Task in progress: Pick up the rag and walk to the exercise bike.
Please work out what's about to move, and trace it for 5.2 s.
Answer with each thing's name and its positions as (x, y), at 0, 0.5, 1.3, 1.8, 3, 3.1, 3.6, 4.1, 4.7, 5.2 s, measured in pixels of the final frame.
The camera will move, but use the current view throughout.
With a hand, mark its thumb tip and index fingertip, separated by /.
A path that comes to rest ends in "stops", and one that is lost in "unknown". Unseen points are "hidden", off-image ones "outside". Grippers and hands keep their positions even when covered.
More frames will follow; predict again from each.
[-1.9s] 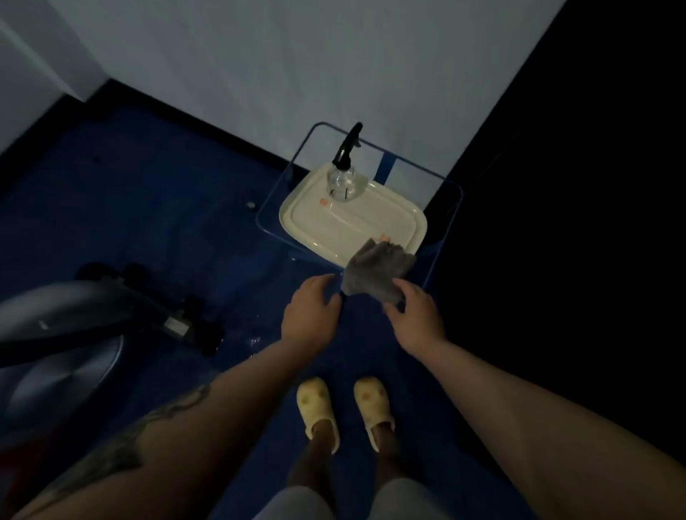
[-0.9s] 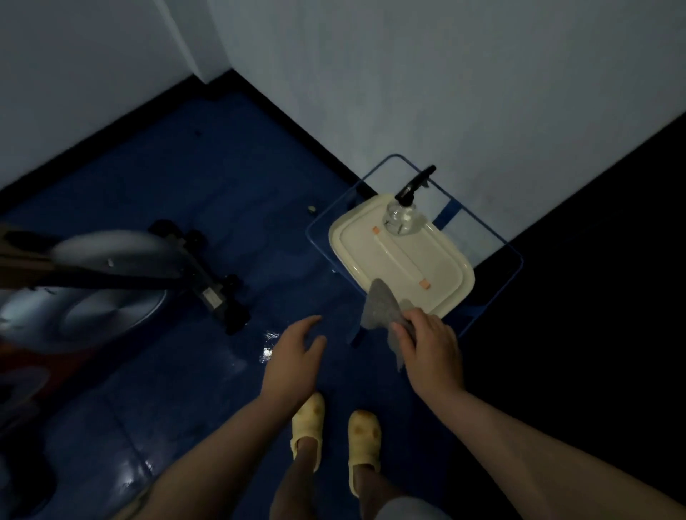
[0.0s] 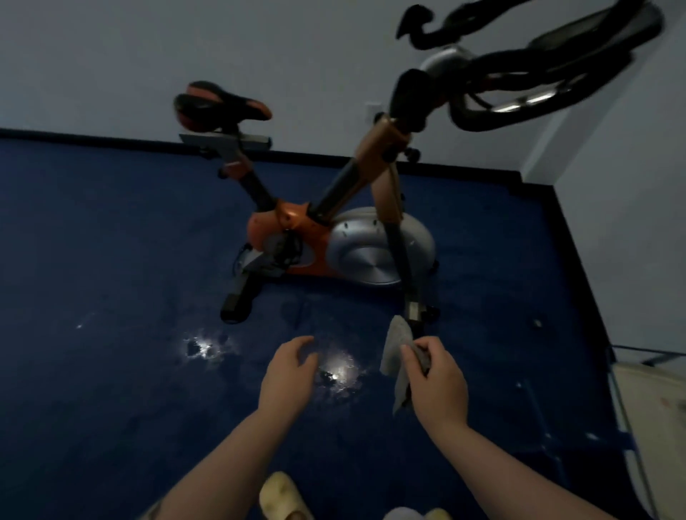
gray rag: (400, 354) (247, 299) (163, 210) (77, 177) (123, 85) (131, 78) (192, 67) (244, 47) (291, 37) (343, 25)
left hand: (314, 350)/(311, 333) (163, 313)/(168, 299) (96, 218)/(102, 214) (49, 180)/(61, 178) (101, 78)/(111, 78) (110, 73)/(120, 74) (185, 61)/(195, 62) (245, 41)/(254, 43) (298, 31)/(307, 33) (355, 25)/(365, 26)
right hand: (405, 349)/(409, 356) (250, 286)/(255, 295) (159, 205)/(162, 208) (80, 170)/(81, 171) (124, 79)/(124, 81) (132, 73)/(131, 74) (193, 63)/(192, 65) (246, 45)/(243, 44) (296, 33)/(292, 35) (348, 18)/(345, 23)

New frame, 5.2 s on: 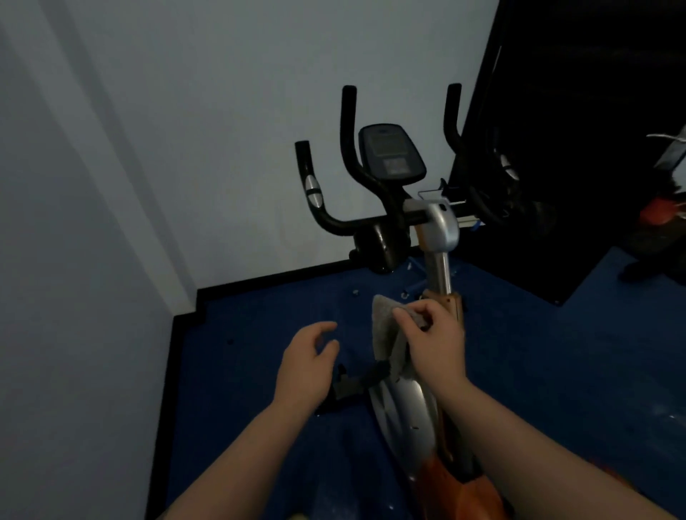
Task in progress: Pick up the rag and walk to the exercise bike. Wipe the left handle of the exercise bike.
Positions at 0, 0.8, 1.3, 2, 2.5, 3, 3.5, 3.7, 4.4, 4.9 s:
gray rag: (389, 330) (369, 227) (363, 227) (381, 223) (384, 215) (395, 233) (394, 227) (382, 218) (384, 216) (357, 230)
left hand: (333, 337)/(335, 319) (350, 226)/(361, 220) (349, 231)/(361, 220) (351, 225)/(365, 223) (360, 217)/(374, 217) (360, 224)/(373, 224) (360, 224)/(373, 224) (358, 220)/(373, 222) (355, 223)/(371, 224) (346, 226)/(366, 233)
right hand: (399, 308)/(403, 315) (369, 229)/(371, 218) (366, 227)/(365, 217) (382, 223)/(382, 211) (386, 205)/(389, 213) (396, 221)/(395, 225) (395, 221)/(395, 215) (381, 217)/(380, 203) (382, 215)/(383, 202) (357, 226)/(356, 214)

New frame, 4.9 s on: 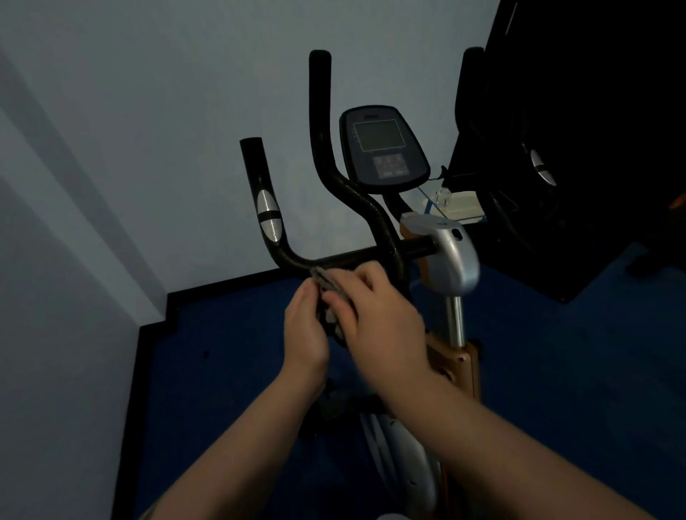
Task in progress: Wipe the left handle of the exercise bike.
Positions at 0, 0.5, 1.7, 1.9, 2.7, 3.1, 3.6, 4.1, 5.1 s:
gray rag: (327, 295) (404, 292) (387, 218) (392, 238) (411, 268) (400, 259) (391, 241) (376, 214) (331, 163)
left hand: (313, 280)/(343, 289) (361, 261)/(366, 271) (357, 241)/(361, 244) (354, 232)/(357, 226) (355, 241)/(358, 233) (354, 245)/(359, 235) (357, 246)/(362, 235) (356, 242)/(361, 232) (274, 159)/(266, 132)
right hand: (326, 290)/(326, 266) (410, 289)/(394, 289) (375, 222)/(383, 212) (382, 241)/(391, 233) (397, 275)/(406, 270) (394, 267)/(398, 257) (388, 240)/(390, 238) (376, 217)/(372, 203) (328, 165)/(325, 153)

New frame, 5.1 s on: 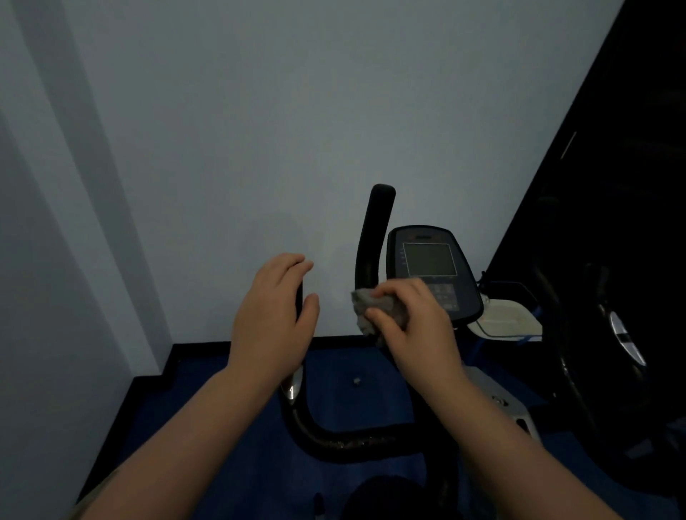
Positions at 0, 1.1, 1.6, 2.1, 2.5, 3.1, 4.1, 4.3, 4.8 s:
gray rag: (375, 310) (382, 235) (377, 271) (382, 315) (384, 333) (396, 328) (441, 431) (455, 484) (460, 428)
left hand: (311, 293)/(309, 261) (315, 292)/(314, 268) (312, 293)/(311, 261) (315, 294)/(312, 264) (314, 297)/(313, 274) (329, 297)/(326, 275) (386, 453)/(385, 424) (386, 457)/(391, 433) (381, 453)/(390, 432)
right hand: (372, 311)/(371, 299) (380, 241)/(378, 229) (378, 268)/(375, 261) (372, 304)/(365, 299) (381, 329)/(370, 324) (392, 319)/(385, 315) (428, 425)/(431, 415) (441, 483)/(443, 471) (461, 443)/(454, 432)

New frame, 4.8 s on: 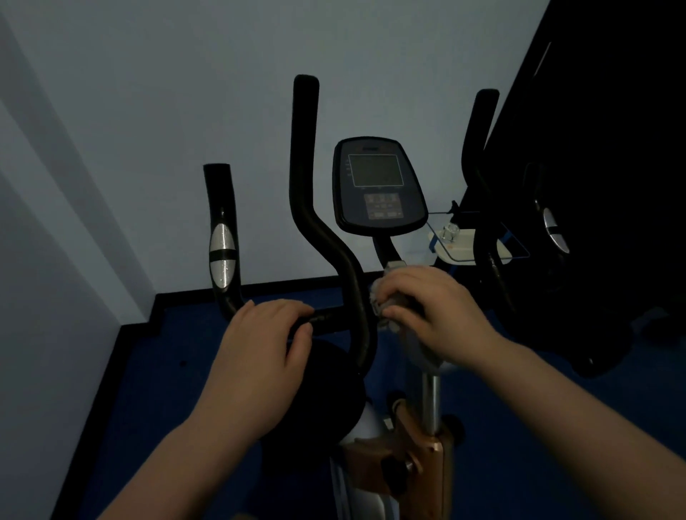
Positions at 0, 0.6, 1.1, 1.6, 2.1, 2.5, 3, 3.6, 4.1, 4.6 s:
gray rag: (384, 301) (396, 310) (332, 303) (296, 313) (299, 316) (261, 317) (236, 296) (221, 215) (219, 188) (214, 187)
left hand: (308, 322)/(319, 308) (312, 322)/(326, 310) (311, 324)/(318, 300) (291, 324)/(247, 266) (300, 346)/(242, 273) (212, 290)/(210, 249) (191, 274)/(208, 238) (197, 176)/(222, 158) (168, 161)/(207, 150) (174, 158)/(211, 142)
right hand: (385, 313)/(379, 305) (407, 319)/(397, 314) (346, 320)/(329, 288) (292, 323)/(278, 297) (294, 328)/(290, 299) (251, 324)/(261, 303) (222, 291)/(243, 289) (208, 209)/(223, 210) (211, 194)/(226, 160) (210, 155)/(215, 150)

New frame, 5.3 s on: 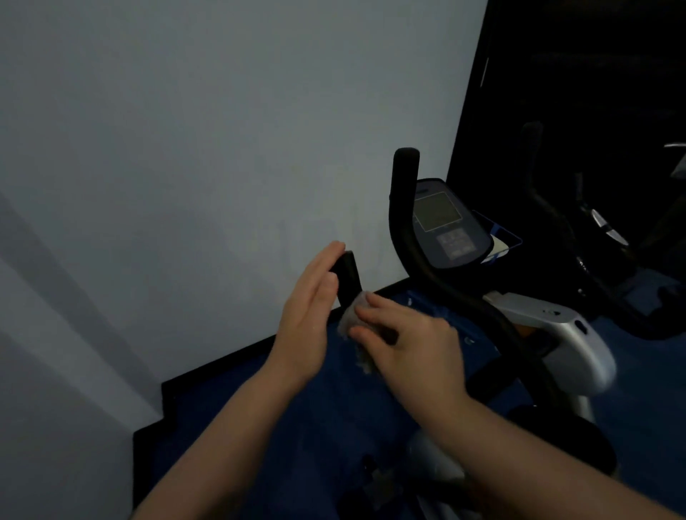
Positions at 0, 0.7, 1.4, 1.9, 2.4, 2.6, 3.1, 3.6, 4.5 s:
gray rag: (358, 325) (419, 398) (464, 394) (446, 407) (420, 393) (406, 377) (370, 323) (357, 287) (431, 401)
left hand: (331, 274)/(345, 245) (366, 342)/(392, 317) (391, 346)/(401, 323) (403, 353)/(405, 321) (347, 297)/(342, 259) (343, 292)/(345, 257) (329, 279)/(345, 251) (330, 274)/(348, 253) (372, 331)/(394, 319)
right hand: (351, 326)/(353, 309) (406, 419)/(418, 390) (473, 415)/(463, 396) (453, 421)/(432, 392) (399, 381)/(414, 394) (386, 369)/(391, 364) (360, 321)/(364, 325) (347, 294)/(349, 296) (428, 415)/(422, 393)

